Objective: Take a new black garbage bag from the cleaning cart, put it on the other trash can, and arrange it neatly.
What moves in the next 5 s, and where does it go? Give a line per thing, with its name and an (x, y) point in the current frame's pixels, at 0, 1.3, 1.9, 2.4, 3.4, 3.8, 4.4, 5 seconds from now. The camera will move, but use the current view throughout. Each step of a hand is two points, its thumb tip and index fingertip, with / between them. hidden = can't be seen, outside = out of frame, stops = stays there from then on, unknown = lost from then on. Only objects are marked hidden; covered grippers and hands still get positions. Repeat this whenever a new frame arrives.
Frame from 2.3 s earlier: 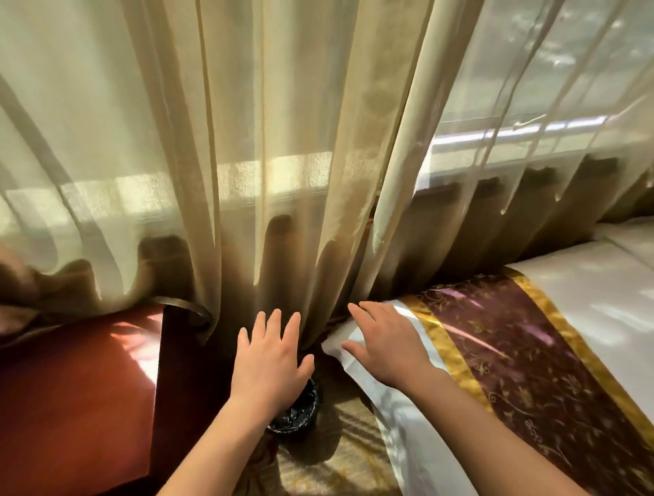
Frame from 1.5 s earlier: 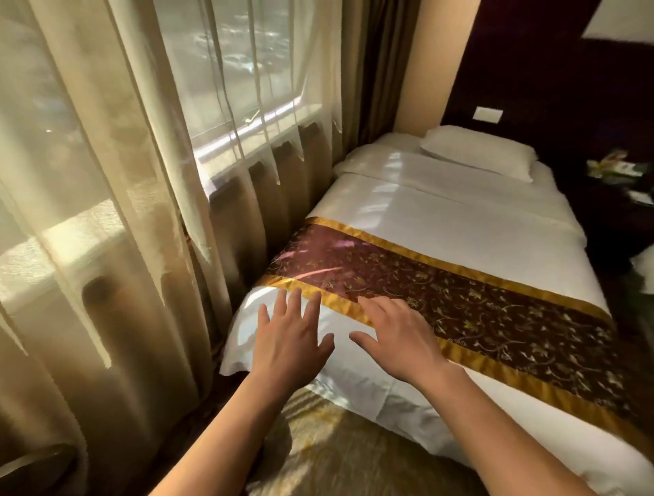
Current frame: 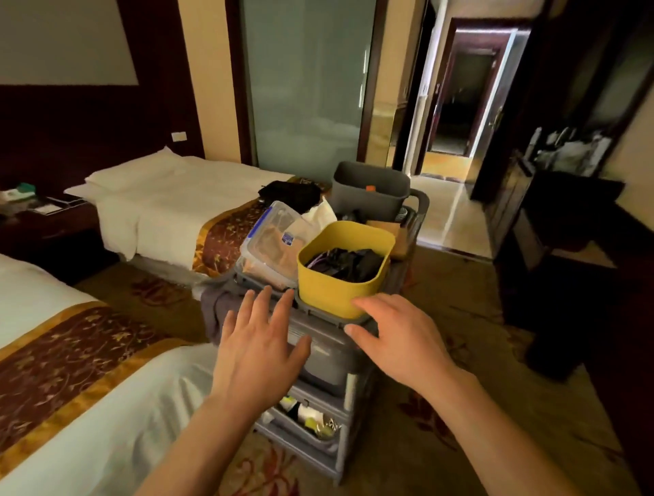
black garbage bag: (354, 218) (357, 212) (374, 194) (445, 191) (624, 228) (633, 204) (629, 224) (653, 227)
left hand: (311, 331)/(291, 285) (357, 225)/(331, 214) (354, 224)/(329, 209) (431, 201)/(430, 197) (564, 239)/(570, 235) (633, 224)/(625, 233) (617, 233)/(616, 235) (635, 225)/(631, 228)
right hand: (346, 322)/(350, 296) (357, 217)/(347, 197) (377, 194)/(374, 190) (446, 215)/(446, 205) outside (615, 232)/(616, 229) outside outside

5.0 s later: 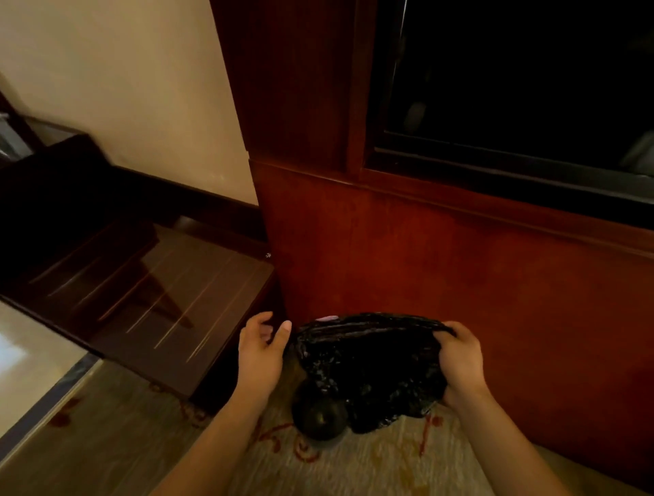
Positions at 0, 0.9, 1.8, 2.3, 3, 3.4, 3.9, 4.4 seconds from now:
black garbage bag: (372, 366) (365, 395) (348, 412) (346, 413) (338, 419) (325, 397) (314, 416) (317, 388)
left hand: (285, 320)/(276, 317) (305, 368)/(318, 361) (303, 354)/(312, 361) (305, 374)/(309, 365) (298, 380)/(293, 376) (276, 374)/(274, 372) (282, 403)/(279, 403) (287, 375)/(286, 377)
right hand: (437, 330)/(425, 332) (405, 449)/(427, 433) (419, 396)/(412, 401) (386, 437)/(409, 407) (386, 406)/(389, 413) (379, 395)/(374, 401) (348, 423)/(346, 423) (352, 388)/(349, 398)

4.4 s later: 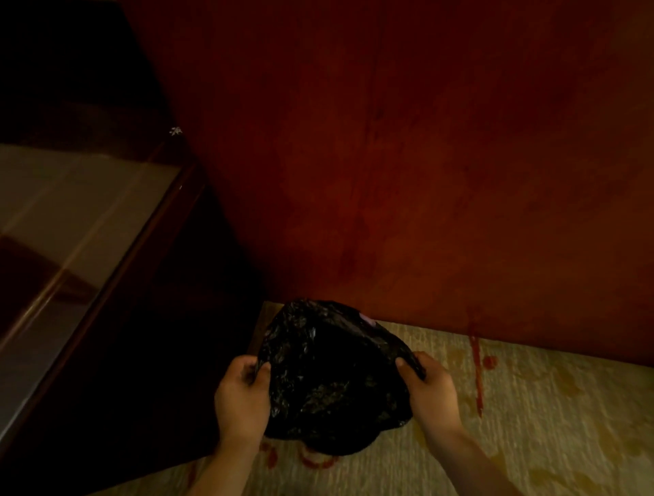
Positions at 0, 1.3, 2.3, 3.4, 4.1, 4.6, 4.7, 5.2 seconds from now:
black garbage bag: (332, 373) (334, 388) (340, 406) (340, 404) (342, 406) (344, 401) stops
left hand: (266, 362)/(265, 368) (280, 368)/(273, 361) (320, 428)/(295, 368) (319, 397)/(311, 360) (318, 466)/(325, 408) (332, 451)/(329, 408) (339, 446)/(337, 403) (331, 430)/(332, 382)
right hand: (399, 358)/(400, 377) (342, 412)/(343, 397) (370, 390)/(366, 365) (359, 374)/(353, 341) (370, 437)/(394, 388) (394, 410)/(389, 413) (393, 413)/(387, 414) (399, 415)/(400, 399)

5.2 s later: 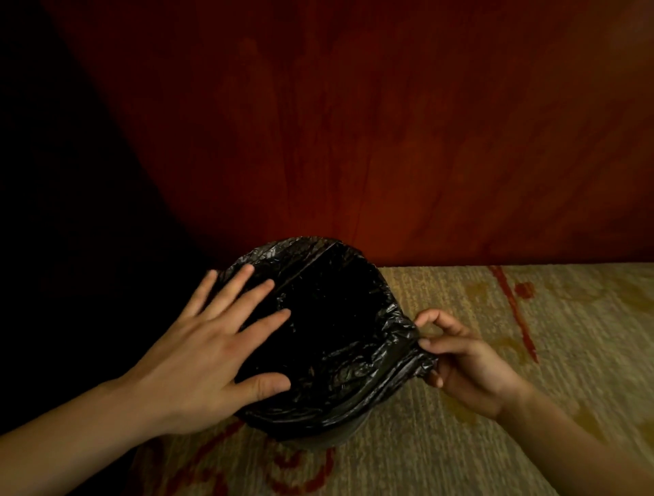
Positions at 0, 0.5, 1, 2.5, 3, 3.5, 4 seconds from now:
black garbage bag: (319, 335) (313, 337) (309, 336) stops
left hand: (289, 378)/(290, 308) (278, 377)/(283, 322) (278, 374)/(286, 324) (280, 367)/(289, 319) (279, 365)/(287, 325) (279, 365)/(285, 331) (277, 364)/(282, 338)
right hand: (418, 348)/(414, 327) (424, 359)/(410, 333) (416, 321)/(418, 318) (391, 314)/(398, 322) (387, 319)/(395, 315) (388, 335)/(385, 335) (393, 341)/(398, 327)

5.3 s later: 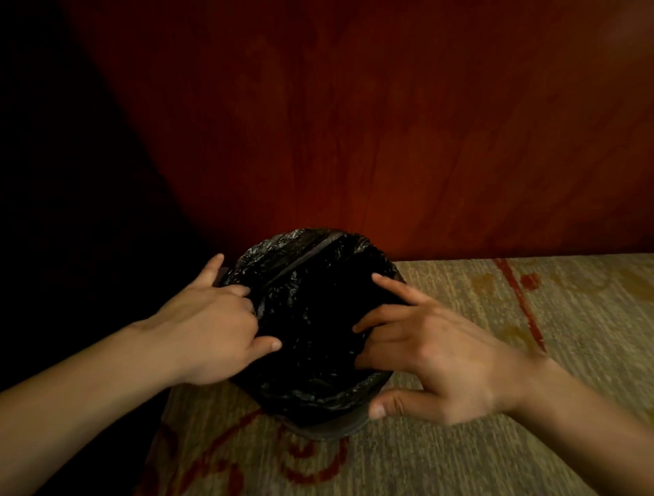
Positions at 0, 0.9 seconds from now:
left hand: (291, 340)/(255, 344) (300, 386)/(309, 353)
right hand: (366, 400)/(361, 367) (326, 365)/(333, 351)

